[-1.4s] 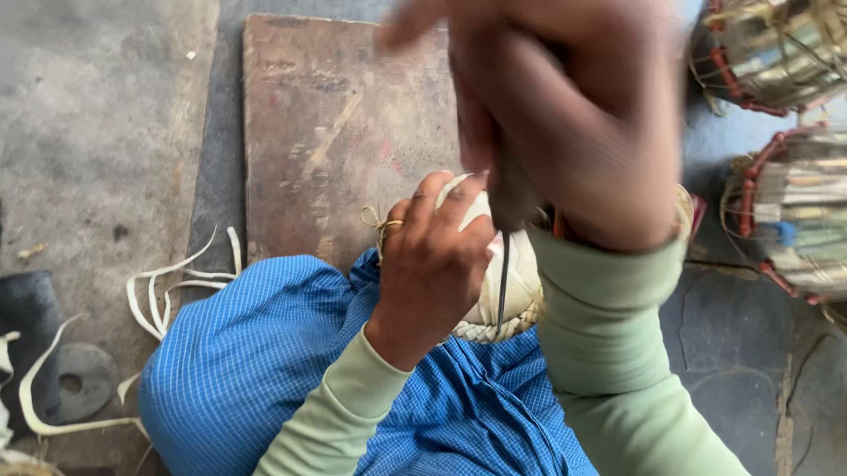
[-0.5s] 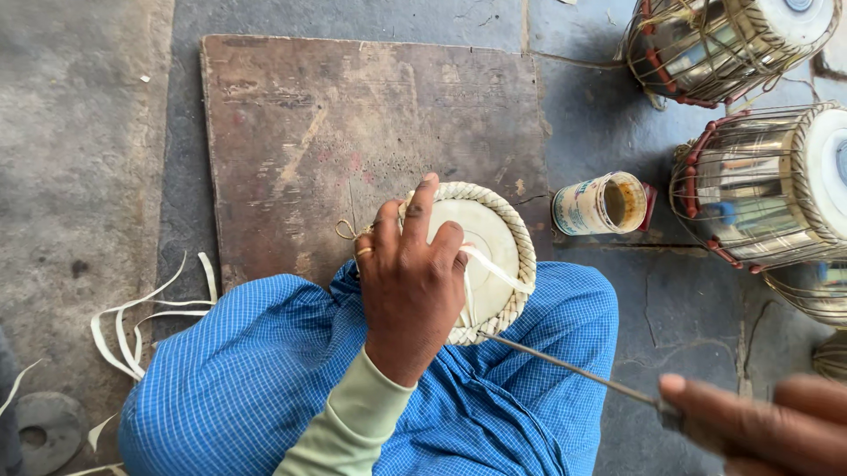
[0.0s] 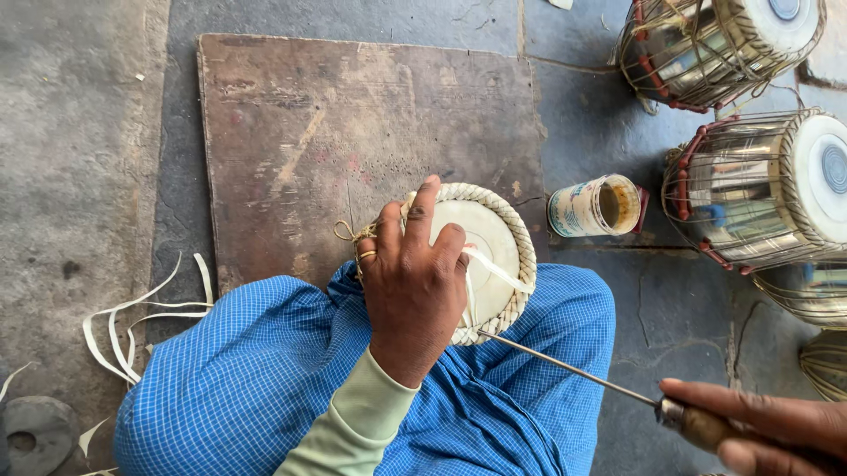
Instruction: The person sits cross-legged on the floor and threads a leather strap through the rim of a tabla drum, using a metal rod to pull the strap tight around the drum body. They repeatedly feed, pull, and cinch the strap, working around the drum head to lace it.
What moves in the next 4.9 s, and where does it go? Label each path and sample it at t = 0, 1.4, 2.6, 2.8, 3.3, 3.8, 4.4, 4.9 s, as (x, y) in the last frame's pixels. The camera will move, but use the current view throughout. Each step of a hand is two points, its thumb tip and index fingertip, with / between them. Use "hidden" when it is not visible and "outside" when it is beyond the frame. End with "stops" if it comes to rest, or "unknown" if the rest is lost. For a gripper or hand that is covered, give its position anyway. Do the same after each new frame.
metal awl with wooden handle: (666, 411) (507, 398) (545, 430) (545, 430) (545, 430) (529, 408) (498, 387) (515, 416)
white leather strap: (490, 266) (473, 225) (492, 305) (469, 325) (468, 325) (421, 226) (443, 228) (449, 231)
left hand: (459, 247)/(449, 245) (443, 213)/(427, 208) (512, 329)/(485, 304) (532, 383)/(515, 349) (530, 376)/(522, 364) (444, 275)/(417, 279) (450, 288)/(436, 290) (458, 289)/(446, 281)
right hand: (726, 445)/(683, 392) (522, 419)/(509, 377) (540, 360)/(522, 351) (512, 386)/(505, 370) (525, 370)/(525, 367) (508, 444)/(503, 355) (487, 435)/(489, 363) (529, 445)/(519, 388)

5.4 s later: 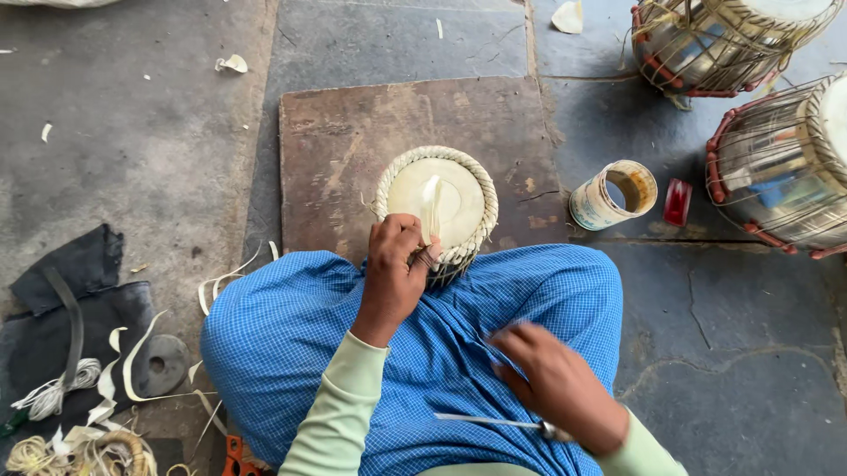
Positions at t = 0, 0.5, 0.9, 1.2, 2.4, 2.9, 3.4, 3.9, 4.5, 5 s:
metal awl with wooden handle: (543, 427) (536, 432) (579, 345) (579, 354) (497, 371) (501, 360) (501, 349) (499, 359) (497, 360) (508, 356)
white leather strap: (430, 205) (436, 203) (438, 197) (440, 204) (429, 205) (433, 230) (416, 197) (411, 201) (427, 207) (425, 205)
left hand: (441, 245)/(429, 242) (442, 241)/(431, 243) (437, 226)/(427, 231) (445, 235)/(433, 238) (436, 237)/(421, 251) (466, 277)/(457, 280) (425, 250)/(413, 254) (430, 247)/(418, 255) (442, 251)/(429, 252) (437, 249)/(430, 247)
right hand: (504, 377)/(499, 352) (561, 434)/(560, 423) (593, 389)/(580, 336) (601, 389)/(588, 336) (517, 372)/(489, 352) (477, 287)/(481, 287) (489, 394)/(499, 320) (494, 395)/(490, 341) (491, 394)/(491, 338) (449, 248)/(441, 234)

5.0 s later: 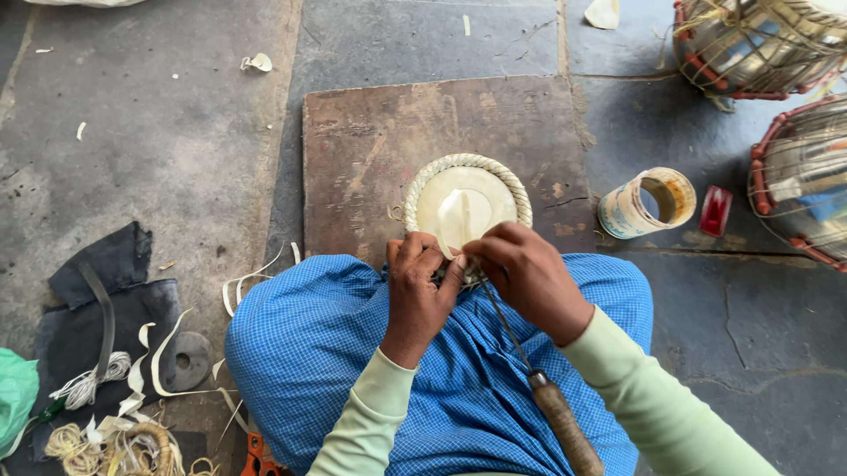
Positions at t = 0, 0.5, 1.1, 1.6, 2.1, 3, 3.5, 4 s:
metal awl with wooden handle: (535, 378) (535, 378) (535, 378) (535, 378) (535, 378) (522, 368) (536, 444) (545, 436)
white leather strap: (453, 214) (461, 216) (460, 211) (460, 212) (461, 211) (469, 215) (473, 208) (482, 216)
left hand: (464, 259)/(456, 257) (468, 261)/(458, 259) (468, 258)/(459, 253) (472, 261)/(458, 257) (467, 254)/(452, 258) (471, 264)/(466, 259) (470, 254)/(467, 248) (478, 256)/(470, 242)
right hand: (476, 260)/(469, 246) (479, 265)/(483, 258) (486, 258)/(487, 247) (480, 249)/(484, 240) (479, 263)/(481, 251) (501, 372)/(486, 347) (552, 445)/(545, 425) (513, 271)/(510, 268)

